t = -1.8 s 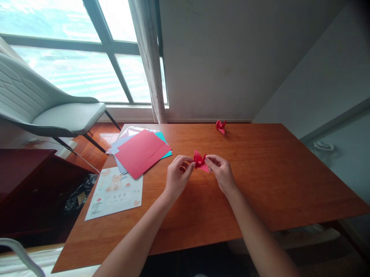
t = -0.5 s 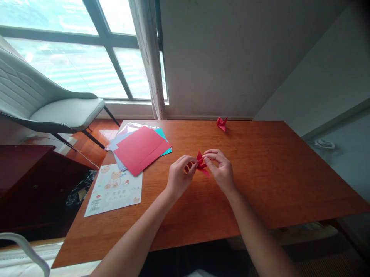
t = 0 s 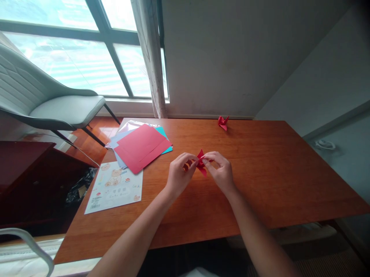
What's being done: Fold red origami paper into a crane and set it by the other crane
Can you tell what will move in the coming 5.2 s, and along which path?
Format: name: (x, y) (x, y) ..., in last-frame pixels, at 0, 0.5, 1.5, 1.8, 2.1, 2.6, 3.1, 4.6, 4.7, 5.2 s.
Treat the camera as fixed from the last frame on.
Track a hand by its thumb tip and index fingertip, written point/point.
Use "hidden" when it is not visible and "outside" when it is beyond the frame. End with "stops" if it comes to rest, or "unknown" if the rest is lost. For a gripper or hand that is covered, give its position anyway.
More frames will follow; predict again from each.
red origami crane: (201, 163) (200, 164) (200, 167) (199, 166) (200, 172) (200, 177) stops
left hand: (198, 162)/(199, 163) (198, 162)/(199, 163) (199, 163)/(198, 163) (198, 163)/(198, 164) (201, 167)/(200, 169) (204, 170)/(201, 172) (205, 171)/(202, 173) (202, 171)/(202, 171) stops
right hand: (204, 160)/(201, 160) (202, 161)/(200, 161) (203, 162)/(200, 164) (203, 161)/(200, 162) (204, 165)/(200, 165) (205, 170)/(203, 170) stops

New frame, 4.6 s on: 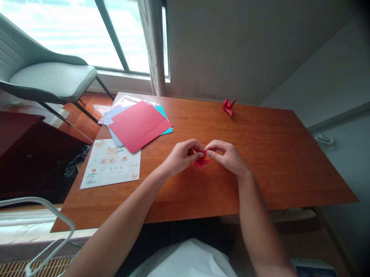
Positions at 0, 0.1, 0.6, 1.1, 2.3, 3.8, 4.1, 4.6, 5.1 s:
red origami crane: (201, 161) (201, 161) (202, 162) (201, 160) (201, 165) (206, 169) (205, 169) (204, 169) (205, 173)
left hand: (202, 155)/(202, 155) (202, 154)/(202, 154) (201, 157)/(203, 157) (203, 155)/(204, 156) (204, 159)/(204, 161) (211, 163)/(207, 164) (211, 163)/(208, 165) (211, 162)/(207, 164) (211, 165)/(209, 167)
right hand: (207, 153)/(205, 154) (206, 153)/(204, 154) (206, 154)/(205, 156) (205, 152)/(205, 154) (208, 156)/(208, 157) (212, 160)/(209, 162) (212, 161)/(209, 162) (211, 160)/(209, 161) (212, 165)/(208, 164)

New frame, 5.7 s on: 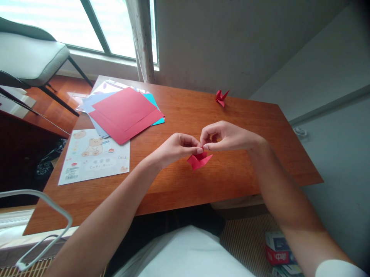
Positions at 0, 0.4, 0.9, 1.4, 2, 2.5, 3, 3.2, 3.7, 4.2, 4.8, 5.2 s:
red origami crane: (199, 160) (198, 158) (199, 155) (198, 155) (199, 155) (199, 157) (199, 154) (198, 152) (195, 147) (200, 142) (198, 142) (200, 137)
left hand: (204, 151)/(202, 154) (205, 149)/(201, 152) (204, 148)/(202, 149) (202, 148)/(201, 149) (204, 148)/(202, 149) (204, 150)/(201, 152) (205, 147)/(202, 147) (205, 144)/(200, 145) (199, 137)/(194, 139) (202, 138)/(198, 135) (198, 134)/(194, 137) (193, 126)/(190, 134)
right hand: (206, 150)/(204, 151) (206, 148)/(202, 147) (206, 146)/(203, 147) (205, 145)/(203, 146) (205, 146)/(205, 147) (204, 151)/(205, 146) (203, 143)/(203, 141) (203, 131)/(203, 132) (204, 127)/(203, 130) (203, 135)/(203, 136) (202, 136)/(201, 137) (205, 134)/(205, 133)

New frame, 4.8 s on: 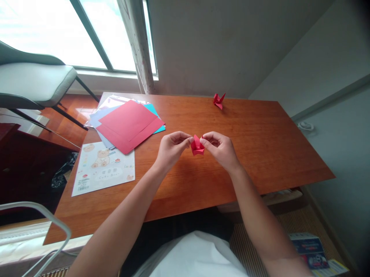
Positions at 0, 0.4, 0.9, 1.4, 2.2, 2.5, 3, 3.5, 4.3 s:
red origami crane: (198, 146) (200, 141) (197, 137) (198, 138) (206, 137) (206, 136) (201, 138) (196, 130) (201, 138)
left hand: (197, 139)/(194, 143) (191, 132)/(190, 140) (201, 143)/(198, 150) (200, 142)/(197, 149) (202, 145)/(199, 150) (199, 142)/(194, 150) (192, 140)/(190, 149) (192, 136)/(190, 144) (202, 147)/(198, 145)
right hand: (201, 141)/(201, 141) (205, 138)/(205, 138) (210, 133)/(207, 137) (212, 125)/(202, 134) (209, 124)/(211, 134) (210, 124)/(214, 135) (206, 131)/(209, 141) (216, 133)/(215, 134) (206, 134)/(202, 133)

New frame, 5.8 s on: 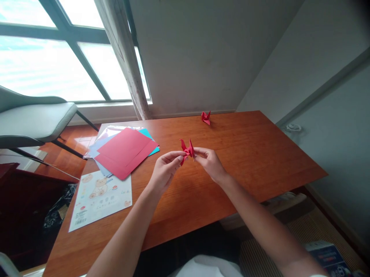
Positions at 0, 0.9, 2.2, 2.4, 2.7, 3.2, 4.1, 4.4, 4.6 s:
red origami crane: (188, 152) (187, 152) (194, 154) (193, 157) (188, 154) stops
left hand: (185, 158)/(186, 155) (188, 161)/(191, 161) (187, 162)/(186, 156) (185, 160)/(185, 155) (178, 154)/(176, 148) (178, 153)/(180, 154) (175, 153)/(176, 151) (173, 152)/(171, 154) (174, 152)/(172, 151)
right hand: (192, 156)/(186, 151) (193, 161)/(186, 157) (207, 142)/(197, 151) (201, 145)/(197, 156) (197, 148)/(195, 152) (196, 150)/(192, 151) (198, 150)/(199, 151) (197, 151)/(201, 151) (193, 153)/(197, 151)

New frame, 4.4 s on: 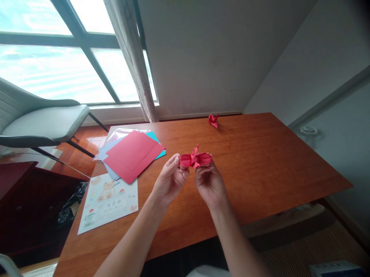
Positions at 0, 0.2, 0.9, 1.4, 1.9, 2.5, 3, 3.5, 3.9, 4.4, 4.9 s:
red origami crane: (195, 159) (195, 160) (192, 161) (196, 167) (197, 165) (195, 160) (203, 157) (223, 142) (226, 121) (221, 120) (221, 120)
left hand: (180, 158)/(178, 159) (181, 157)/(179, 156) (183, 160)/(179, 156) (192, 160)/(191, 165) (194, 164)/(191, 161) (194, 163)/(190, 159) (191, 160)/(190, 159) (195, 165)/(195, 165) stops
right hand: (206, 157)/(210, 157) (201, 159)/(205, 156) (195, 162)/(198, 155) (212, 156)/(212, 155) (205, 157)/(205, 157) (202, 162)/(199, 161) (210, 155)/(210, 155) (231, 139)/(229, 139) (231, 118)/(229, 118) (227, 117)/(225, 118) (226, 120)/(225, 118)

